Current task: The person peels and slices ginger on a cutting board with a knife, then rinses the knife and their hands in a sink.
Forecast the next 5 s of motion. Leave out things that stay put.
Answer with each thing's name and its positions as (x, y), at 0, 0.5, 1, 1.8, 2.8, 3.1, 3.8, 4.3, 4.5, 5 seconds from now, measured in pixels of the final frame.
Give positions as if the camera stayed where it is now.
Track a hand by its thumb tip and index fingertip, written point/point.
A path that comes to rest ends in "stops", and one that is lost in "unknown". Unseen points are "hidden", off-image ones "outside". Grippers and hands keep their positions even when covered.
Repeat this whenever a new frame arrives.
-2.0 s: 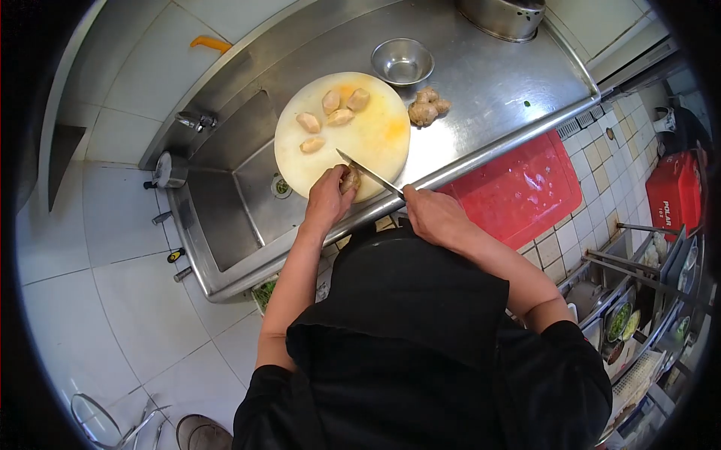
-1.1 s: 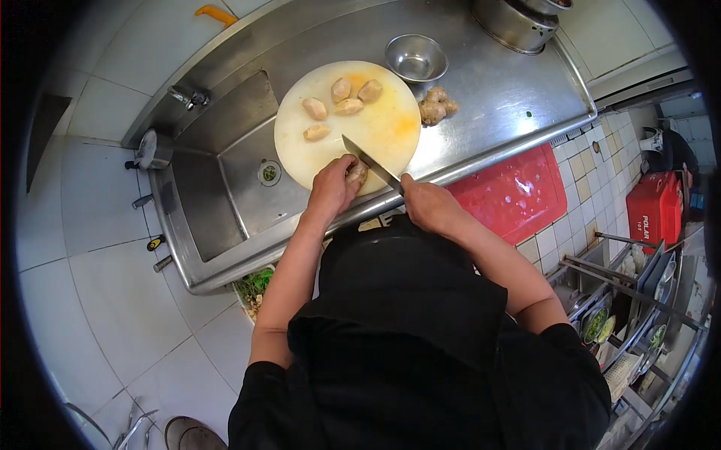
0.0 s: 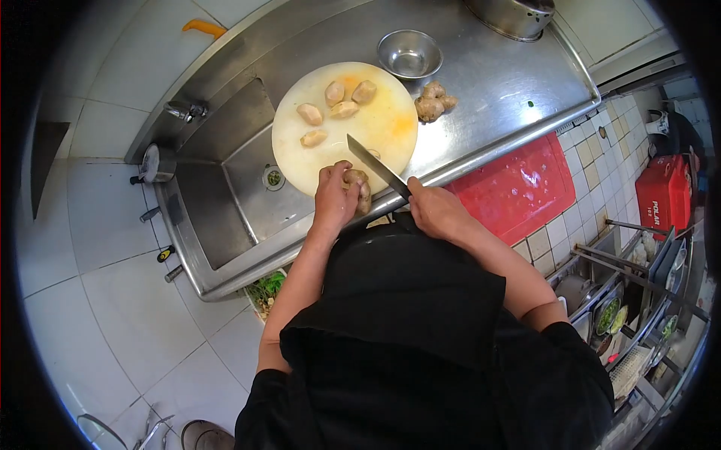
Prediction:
left hand: (359, 182)/(352, 167) (362, 181)/(354, 169) (357, 180)/(345, 171) (361, 185)/(346, 172) (346, 184)/(347, 170) (348, 184)/(347, 170) (346, 188)/(350, 173) (345, 190)/(348, 172) (347, 193)/(340, 174) (352, 193)/(341, 177)
right hand: (415, 201)/(420, 195) (424, 213)/(426, 204) (423, 201)/(426, 195) (415, 206)/(418, 196) (426, 205)/(427, 199) (423, 201)/(425, 193) (425, 203)/(428, 196) (416, 193)/(415, 186) (418, 195)/(420, 189) (413, 207)/(415, 199)

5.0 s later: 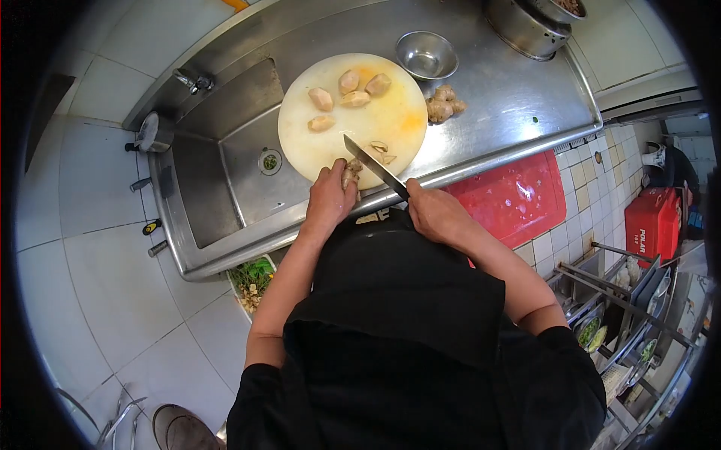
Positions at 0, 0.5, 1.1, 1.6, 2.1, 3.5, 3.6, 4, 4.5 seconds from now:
steel cleaver knife: (377, 169) (377, 161) (386, 170) (396, 165) (391, 172) (370, 168) (368, 166) stops
left hand: (354, 182)/(345, 165) (356, 178)/(343, 171) (360, 188)/(358, 167) (354, 180)/(358, 160) (341, 167)/(336, 160) (358, 174)/(343, 154) (359, 173)/(343, 152) (356, 175)/(341, 154) (352, 179)/(337, 159)
right hand: (415, 202)/(418, 195) (406, 194)/(410, 186) (420, 205)/(426, 199) (431, 203)/(434, 196) (425, 204)/(428, 198) (410, 206)/(413, 196) (410, 205)/(412, 196) (400, 194)/(403, 185) (395, 188)/(398, 181)

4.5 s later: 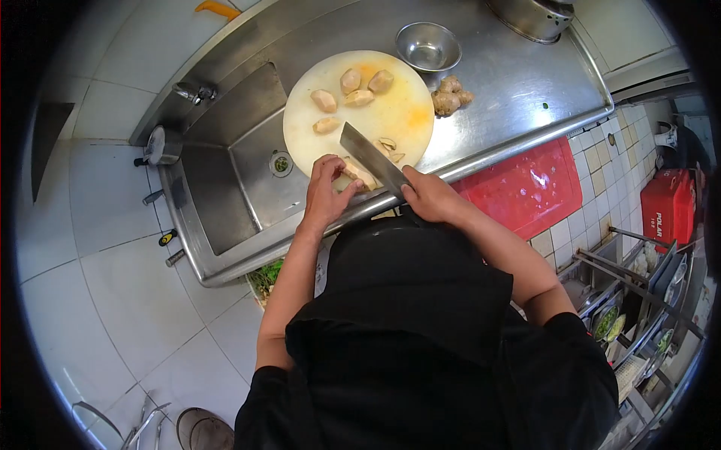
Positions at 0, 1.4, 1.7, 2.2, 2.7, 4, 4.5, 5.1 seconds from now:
steel cleaver knife: (374, 161) (375, 164) (382, 173) (375, 178) (370, 174) (383, 177) (383, 182) (369, 175)
right hand: (405, 187)/(408, 179) (409, 190)/(412, 183) (416, 201)/(420, 194) (427, 207)/(427, 199) (423, 200)/(420, 192) (432, 206)/(437, 199) (439, 210)/(435, 201) (421, 203)/(418, 194)

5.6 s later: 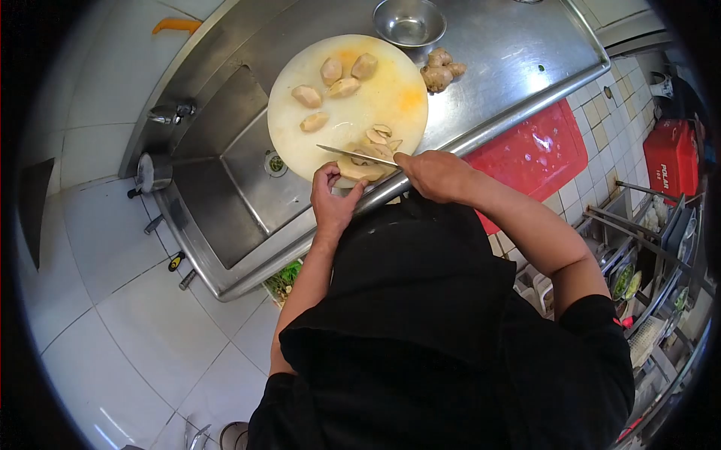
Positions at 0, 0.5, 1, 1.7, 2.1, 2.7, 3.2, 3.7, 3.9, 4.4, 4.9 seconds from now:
steel cleaver knife: (360, 156) (371, 142) (389, 148) (374, 163) (362, 158) (379, 167) (376, 168) (371, 156) (372, 155) (376, 152) (381, 182)
elongated knobby ginger piece: (358, 170) (357, 170) (330, 170) (357, 171) (353, 168) (361, 167) (360, 169) (361, 167) (361, 169) (357, 172) hidden
left hand: (364, 180)/(340, 168) (354, 174)/(334, 159) (331, 179)/(318, 168) (353, 181)/(349, 168) (352, 178)/(343, 166) (368, 177)/(353, 161) (368, 174)/(350, 161) (370, 179)/(353, 164) (371, 181)/(353, 166) stops
right hand: (416, 177)/(407, 165) (413, 170)/(414, 160) (429, 180)/(432, 173) (414, 185)/(414, 178) (404, 183)/(406, 176) (430, 195)/(432, 188) (431, 197)/(430, 188) (419, 182)/(415, 173) (412, 177)/(410, 166) (420, 181)/(418, 170) (444, 201)/(421, 180)

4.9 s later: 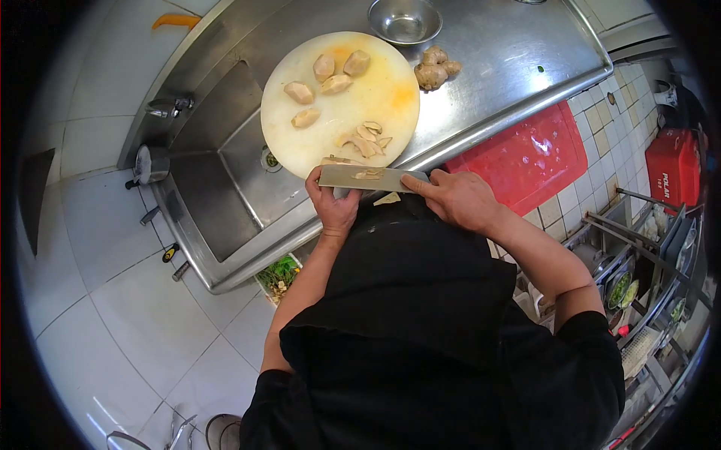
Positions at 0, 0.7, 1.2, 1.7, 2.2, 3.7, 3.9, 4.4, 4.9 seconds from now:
steel cleaver knife: (367, 179) (365, 175) (350, 171) (343, 170) (340, 159) (359, 161) (363, 160) stops
elongated knobby ginger piece: hidden hidden (349, 181) (347, 179) (345, 171) (347, 170) stops
left hand: (359, 183)/(338, 167) (359, 182)/(339, 167) (362, 181)/(341, 167) (362, 182)/(341, 168) (361, 183)/(340, 176) (347, 184)/(331, 163) (345, 181)/(329, 158) (345, 180)/(337, 158) (351, 180)/(340, 155)
right hand: (431, 200)/(408, 178) (433, 195)/(405, 172) (416, 187)/(393, 167) (410, 180)/(391, 167) (394, 172)/(382, 160) (412, 188)/(412, 178) stops

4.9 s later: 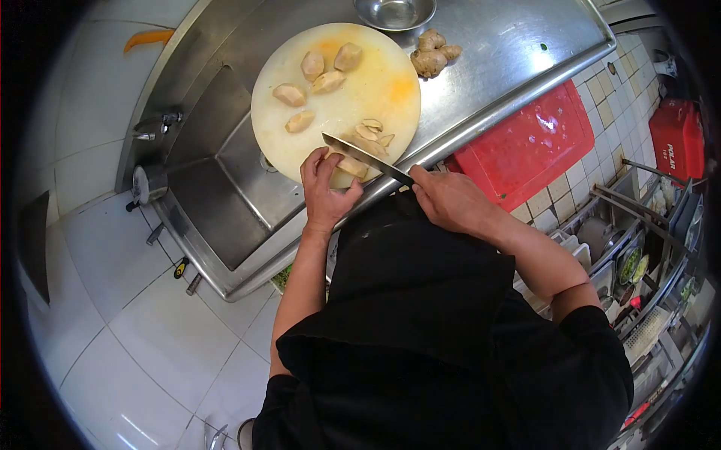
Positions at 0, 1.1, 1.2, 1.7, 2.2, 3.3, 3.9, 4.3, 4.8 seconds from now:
steel cleaver knife: (370, 160) (354, 164) (352, 163) (350, 159) (367, 145) (380, 135) (378, 167) (365, 173) (356, 175)
left hand: (355, 181)/(341, 157) (356, 182)/(339, 160) (355, 182)/(339, 160) (356, 182)/(339, 160) (349, 188)/(332, 172) (348, 155)/(344, 144) (314, 161)/(306, 153) (347, 183)/(334, 164) (350, 180)/(333, 162)
right hand: (421, 190)/(423, 180) (417, 191)/(416, 181) (416, 191)/(413, 180) (408, 184)/(404, 171) (418, 174)/(418, 161) (426, 166)/(433, 163) (434, 194)/(423, 170) (422, 202)/(419, 188) (420, 203)/(417, 193)

